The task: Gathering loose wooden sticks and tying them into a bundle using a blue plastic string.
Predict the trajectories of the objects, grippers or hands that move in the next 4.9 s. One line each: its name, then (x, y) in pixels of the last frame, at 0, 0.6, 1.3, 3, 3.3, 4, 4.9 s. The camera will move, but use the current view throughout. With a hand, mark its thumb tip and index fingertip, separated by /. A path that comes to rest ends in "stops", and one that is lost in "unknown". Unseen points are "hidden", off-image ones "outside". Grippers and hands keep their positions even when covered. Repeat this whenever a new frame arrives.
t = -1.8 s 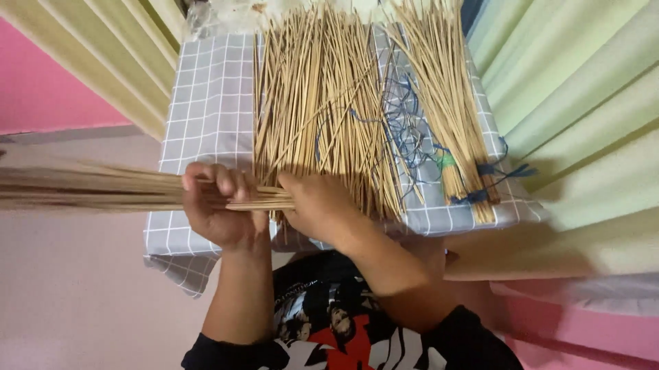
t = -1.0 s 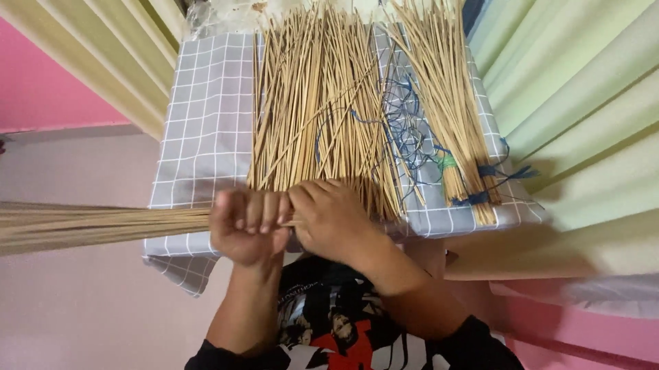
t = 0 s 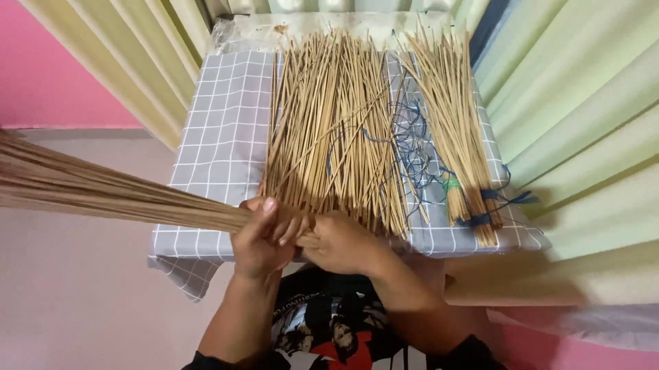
bundle of thin wooden sticks: (154, 203) (180, 113) (180, 232) (175, 225) (174, 222) (214, 164) (160, 121)
blue plastic string: (396, 146) (396, 146) hidden hidden hidden (285, 160) (175, 116)
left hand: (275, 202)/(270, 227) (278, 223)/(215, 188) (262, 208)/(256, 209) (254, 188)/(241, 201) (256, 184)/(240, 198) (334, 184)/(279, 133) (191, 35)/(219, 91)
right hand: (300, 253)/(315, 253) (323, 219)/(324, 217) (358, 165)/(355, 142) (511, 1)/(501, 8) unknown

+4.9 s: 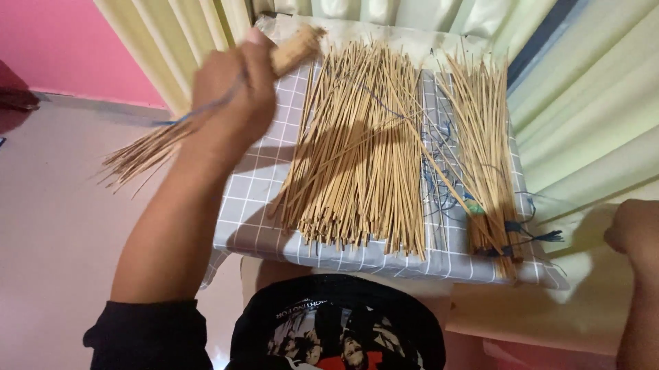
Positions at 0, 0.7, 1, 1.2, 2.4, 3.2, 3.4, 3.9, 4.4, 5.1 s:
bundle of thin wooden sticks: (211, 108) (260, 142) (241, 123) (241, 129) (285, 173) (278, 173) (264, 170) (277, 191) (273, 191) (258, 179)
blue plastic string: (214, 105) (326, 152) (359, 159) (365, 171) (401, 230) (385, 230) (372, 211) (371, 265) (372, 242) (373, 219)
left hand: (258, 31)/(269, 88) (369, 117)/(356, 144) (351, 82)/(341, 104) (358, 99)/(340, 130) (410, 199)/(387, 200) (393, 197)/(375, 200) (379, 182)/(364, 184) (391, 224)/(374, 224) (386, 224)/(364, 226) (383, 194)/(357, 205)
right hand: (616, 233)/(626, 235) (382, 167)/(366, 175) (368, 208)/(348, 191) (393, 226)/(371, 209) (419, 165)/(396, 172) (409, 175)/(386, 175) (374, 234)/(369, 243) (413, 187)/(406, 200) (436, 228)/(435, 240) (407, 190)/(415, 225)

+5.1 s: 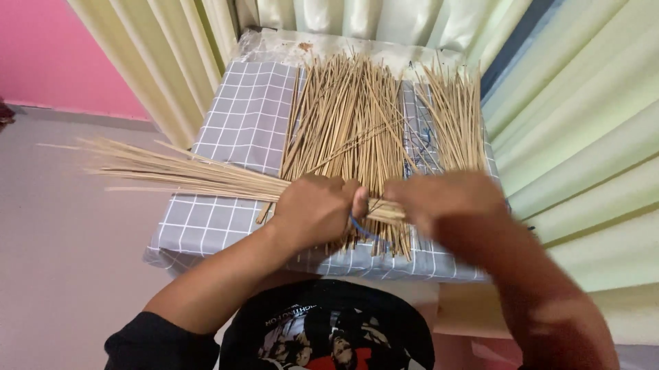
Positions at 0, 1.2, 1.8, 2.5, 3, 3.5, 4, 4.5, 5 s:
bundle of thin wooden sticks: (247, 185) (242, 183) (254, 196) (234, 182) (246, 195) (243, 211) (255, 211) (248, 208) (258, 216)
blue plastic string: (360, 221) (354, 206) (360, 223) (336, 193) (350, 216) (346, 203) (360, 227) (332, 205) (351, 233)
left hand: (368, 196)/(344, 208) (350, 187)/(337, 191) (356, 209)/(345, 210) (332, 167)/(318, 188) (345, 200)/(334, 207) (343, 183)/(329, 205) (355, 210)/(339, 225) (328, 182)/(313, 211) (349, 213)/(335, 232)
right hand: (392, 192)/(400, 225) (347, 227)/(336, 228) (417, 169)/(397, 163) (344, 307)/(331, 289) (388, 165)/(366, 162) (361, 243)/(337, 230) (425, 157)/(408, 168) (355, 267)/(349, 267) (364, 227)/(352, 216)

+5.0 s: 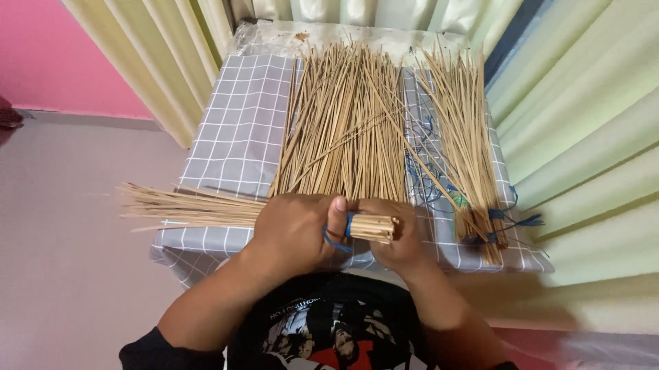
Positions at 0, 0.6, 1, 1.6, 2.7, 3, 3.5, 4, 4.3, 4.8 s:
bundle of thin wooden sticks: (252, 214) (247, 178) (226, 176) (272, 130) (347, 139) (346, 147) (345, 149) (339, 152) stops
blue plastic string: (348, 227) (362, 224) (368, 195) (389, 229) (388, 221) (372, 227) (366, 230) (368, 227) (371, 230) (370, 235)
left hand: (343, 207)/(332, 227) (363, 202)/(347, 203) (365, 188)/(345, 195) (381, 212)/(376, 204) (371, 226)/(379, 215) (365, 231)/(373, 219) (354, 215)/(364, 211) (368, 234)/(373, 225) (366, 232)/(372, 224) (366, 238)/(370, 227)
right hand: (361, 220)/(350, 210) (360, 230)/(353, 220) (371, 227)/(363, 224) (376, 234)/(373, 247) (378, 221)/(374, 223) (382, 239)/(369, 225) (379, 229)/(397, 200) (369, 225)/(364, 217) (372, 225)/(364, 217) (373, 231)/(370, 223)

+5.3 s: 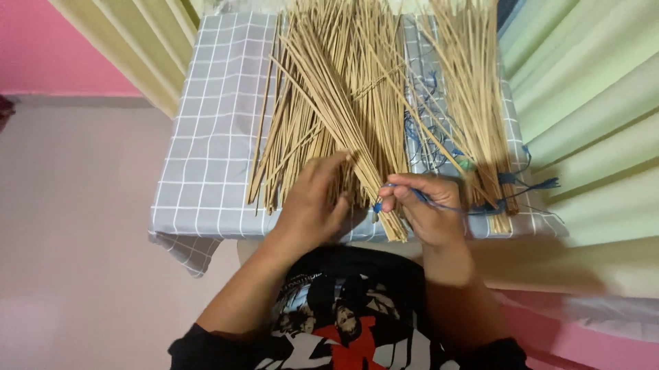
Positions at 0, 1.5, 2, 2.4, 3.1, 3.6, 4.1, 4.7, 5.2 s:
bundle of thin wooden sticks: (342, 125) (272, 148) (242, 162) (242, 163) (236, 187) (210, 193) (205, 168) (350, 81) (368, 103)
blue plastic string: (383, 203) (389, 132) (379, 135) (377, 145) (400, 202) (373, 163) (358, 217) (398, 193) (384, 210)
left hand: (337, 198)/(347, 154) (401, 158)/(358, 143) (387, 154)/(333, 148) (378, 166)/(332, 151) (406, 233)/(356, 206) (380, 186)/(331, 178) (397, 201)/(339, 193) (366, 205)/(372, 197) (388, 213)/(394, 197)
right hand: (396, 189)/(391, 178) (392, 204)/(388, 189) (391, 252)/(386, 225) (444, 221)/(429, 226) (414, 130)/(405, 128) (382, 197)/(373, 190) (385, 216)/(363, 222) (415, 200)/(407, 197) (391, 212)/(384, 207)

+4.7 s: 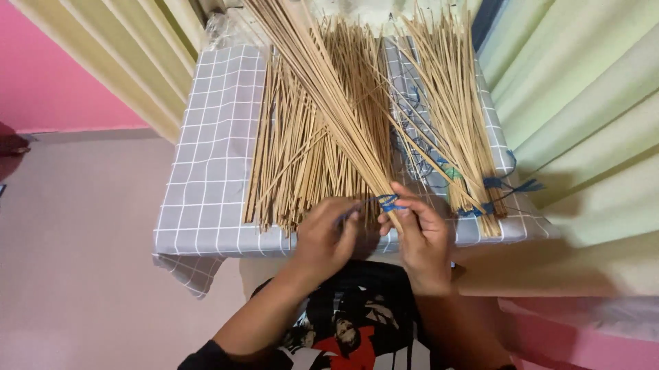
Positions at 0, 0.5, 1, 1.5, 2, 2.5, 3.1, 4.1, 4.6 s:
bundle of thin wooden sticks: (332, 101) (350, 119) (360, 122) (361, 132) stops
blue plastic string: (385, 202) (373, 219) (369, 207) (368, 211) (368, 212) (367, 205) (372, 216) (364, 207) (367, 217)
left hand: (355, 216)/(360, 207) (376, 222)/(380, 206) (372, 212)/(377, 210) (366, 208)/(372, 204) (360, 205)/(358, 189) (368, 212)/(371, 206) (366, 221)/(371, 217) (372, 217)/(372, 217) (365, 226)/(367, 220)
right hand: (402, 208)/(394, 205) (381, 221)/(375, 217) (378, 221)/(393, 201) (372, 216)/(373, 200) (384, 206)/(378, 198) (377, 213)/(369, 198) (380, 214)/(369, 202) (375, 207)/(367, 206) (369, 211)/(362, 214)

